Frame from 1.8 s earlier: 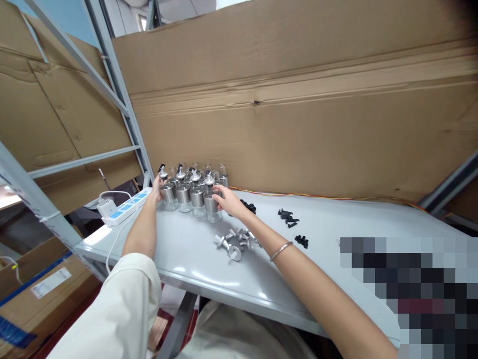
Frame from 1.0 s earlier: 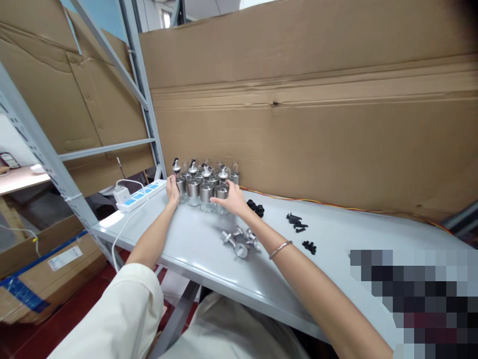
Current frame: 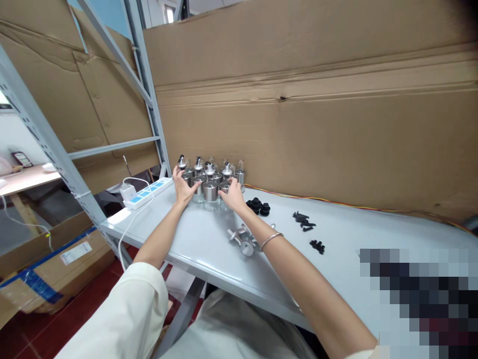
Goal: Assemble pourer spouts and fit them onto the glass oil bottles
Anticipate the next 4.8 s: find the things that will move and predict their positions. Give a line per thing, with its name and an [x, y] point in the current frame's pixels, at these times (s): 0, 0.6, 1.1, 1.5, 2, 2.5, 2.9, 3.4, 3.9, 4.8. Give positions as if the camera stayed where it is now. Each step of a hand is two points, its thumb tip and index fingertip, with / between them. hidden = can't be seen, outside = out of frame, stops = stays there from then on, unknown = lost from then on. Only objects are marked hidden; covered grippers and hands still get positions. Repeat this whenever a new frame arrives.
glass oil bottle with steel sleeve: [226, 188] [227, 191] [227, 201] [229, 208] [250, 230] [302, 283] [302, 276] [298, 276] [295, 278] [299, 280]
silver pourer spout: [227, 172] [228, 170] [226, 175] [227, 176] [235, 179] [311, 236] [312, 234] [313, 235] [314, 236] [321, 231]
black flip cap lever: hidden hidden hidden hidden [237, 170] [317, 222] [319, 218] [322, 221] [323, 226] [339, 219]
left hand: [201, 182]/[185, 171] [219, 197]/[211, 179] [238, 195]/[222, 169] [239, 192]/[223, 170] [248, 191]/[233, 167] [333, 274]/[333, 234] [330, 267]/[322, 241] [316, 276]/[314, 263] [307, 271]/[304, 259] [320, 287]/[321, 280]
right hand: [220, 192]/[227, 180] [225, 175]/[227, 167] [219, 178]/[224, 176] [219, 176]/[228, 178] [223, 176]/[234, 175] [294, 227]/[313, 250] [290, 226]/[306, 239] [287, 239]/[298, 239] [288, 228]/[296, 231] [335, 231]/[298, 233]

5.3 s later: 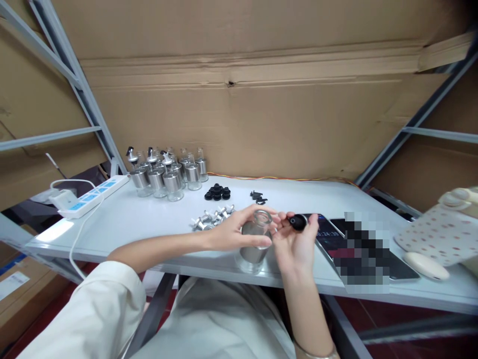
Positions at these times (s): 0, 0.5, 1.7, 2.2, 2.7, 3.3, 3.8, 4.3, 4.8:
glass oil bottle with steel sleeve: [255, 245] [221, 191] [190, 184] stops
silver pourer spout: [284, 222] [304, 237] [258, 225] [254, 236] [252, 242] stops
black flip cap lever: hidden hidden hidden [258, 226] [252, 230] [250, 234] [252, 237] [251, 233] [250, 232]
black rubber stopper: [297, 222] [290, 233] [252, 229] [251, 243] [253, 250] hidden hidden hidden hidden
left hand: [273, 242]/[278, 221] [221, 164]/[224, 149] [242, 311]/[249, 312] [256, 251]/[266, 267] [265, 263]/[258, 265] [265, 270]/[255, 258] [265, 271]/[251, 259] [265, 266]/[245, 254] [267, 264]/[243, 252]
right hand: [316, 209]/[292, 218] [305, 223]/[287, 230] [260, 227]/[265, 214] [257, 236]/[255, 224] [250, 235]/[244, 226] [246, 245]/[245, 227] [247, 247]/[246, 231] [249, 236]/[243, 235] [252, 231]/[244, 239]

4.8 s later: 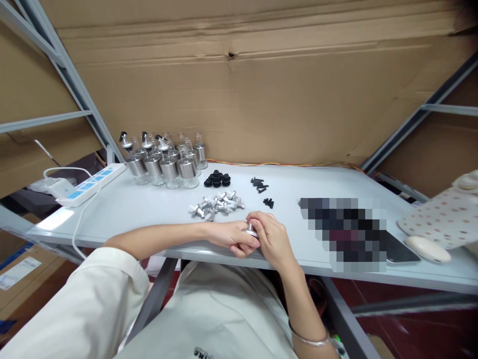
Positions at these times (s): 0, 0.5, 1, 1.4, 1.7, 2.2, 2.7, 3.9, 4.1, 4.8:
silver pourer spout: [251, 230] [250, 229] [248, 231] [249, 232] [251, 241] [251, 231] [250, 226] stops
black flip cap lever: [250, 219] [250, 218] [250, 217] [254, 226] [261, 230] [258, 203] [261, 178] [261, 183] [261, 184] hidden
left hand: [267, 250]/[242, 238] [264, 247]/[242, 238] [264, 252]/[246, 244] [266, 260]/[241, 245] [262, 268]/[252, 256] [266, 256]/[255, 245] [266, 252]/[255, 240] stops
right hand: [252, 218]/[244, 225] [253, 215]/[245, 224] [248, 220]/[244, 214] [244, 225]/[247, 232] [266, 218]/[260, 238] [264, 200]/[263, 209] [264, 179]/[262, 179] [266, 186]/[258, 181] [266, 192]/[258, 182] [255, 189]/[251, 183]

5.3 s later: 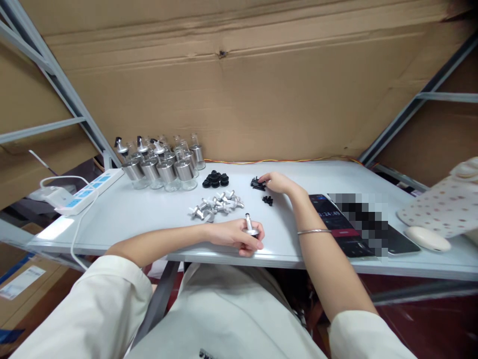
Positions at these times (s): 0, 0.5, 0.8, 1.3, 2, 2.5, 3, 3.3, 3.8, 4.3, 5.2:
silver pourer spout: [250, 227] [251, 227] [250, 227] [251, 227] [250, 225] [251, 222] [252, 233] stops
small black spout tip: [247, 215] [247, 215] [247, 215] [248, 215] [247, 212] [247, 211] [242, 189] [252, 180] [262, 219] [273, 206] [269, 205]
left hand: [266, 251]/[258, 241] [266, 250]/[259, 241] [267, 250]/[258, 241] [265, 250]/[258, 242] [265, 246]/[258, 237] [268, 232]/[262, 235] [269, 248]/[263, 239] [270, 248]/[262, 242] [270, 254]/[263, 250] [269, 250]/[264, 247] [268, 251]/[264, 245]
right hand: [267, 186]/[257, 183] [268, 183]/[262, 179] [273, 190]/[268, 188] [267, 185]/[263, 184] [250, 215]/[246, 215] [247, 217]/[247, 218] [244, 200]/[255, 206] [246, 194]/[256, 197] [266, 222]/[263, 219] [280, 209]/[275, 209] [277, 214]/[266, 209]

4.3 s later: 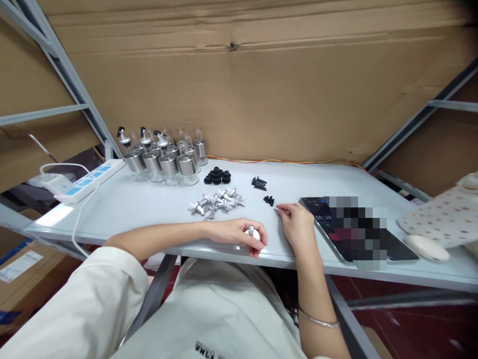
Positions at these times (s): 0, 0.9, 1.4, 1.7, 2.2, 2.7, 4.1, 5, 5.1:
silver pourer spout: [252, 233] [252, 234] [252, 233] [254, 228] [261, 220] [258, 215] [253, 212] [258, 229] [257, 228]
black rubber stopper: hidden hidden hidden hidden [256, 217] [249, 213] [247, 211] [250, 226] [249, 226]
left hand: [269, 249]/[264, 246] [268, 250]/[264, 245] [270, 250]/[264, 245] [258, 248]/[256, 223] [254, 228]/[253, 214] [249, 220]/[249, 211] [248, 206]/[239, 218] [250, 231]/[240, 223] [249, 232]/[240, 222]
right hand: [281, 210]/[276, 209] [277, 214]/[267, 208] [277, 213]/[267, 205] [271, 211]/[266, 207] [267, 212]/[265, 223] [258, 218]/[256, 217] [255, 216]/[251, 215] [258, 220]/[257, 239] [258, 221]/[261, 242]

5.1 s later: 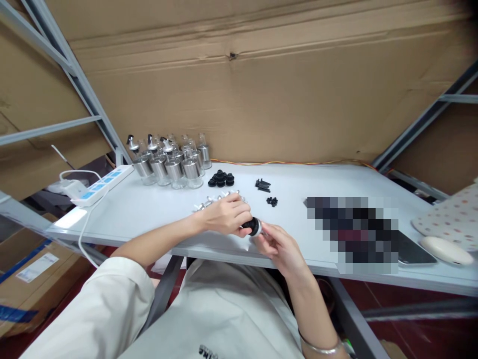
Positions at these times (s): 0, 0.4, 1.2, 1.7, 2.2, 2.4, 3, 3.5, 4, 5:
glass oil bottle with steel sleeve and pourer: [175, 171] [175, 171] [175, 171] [175, 171] [175, 171] [175, 171] [175, 171] [175, 171] [166, 161] [252, 228]
silver pourer spout: [259, 228] [257, 224] [265, 210] [266, 208] [244, 221] [240, 220] [229, 216] [229, 216] [229, 216] hidden
black rubber stopper: [252, 226] [247, 219] [224, 160] [223, 170] [226, 171] [225, 173] hidden hidden hidden hidden
left hand: [251, 233]/[244, 223] [247, 220]/[240, 217] [220, 163]/[223, 162] [221, 172]/[225, 169] [221, 173]/[228, 171] [226, 173]/[227, 172] [227, 169]/[228, 165] [177, 154]/[158, 139] [172, 136]/[161, 127] [258, 198]/[265, 195]
right hand: [260, 221]/[264, 243] [254, 225]/[255, 237] [265, 215]/[261, 215] [267, 214]/[262, 212] [248, 219]/[247, 221] [250, 218]/[247, 217] [243, 228]/[237, 220] [247, 225]/[242, 224] [261, 216]/[253, 217] [269, 204]/[263, 185]

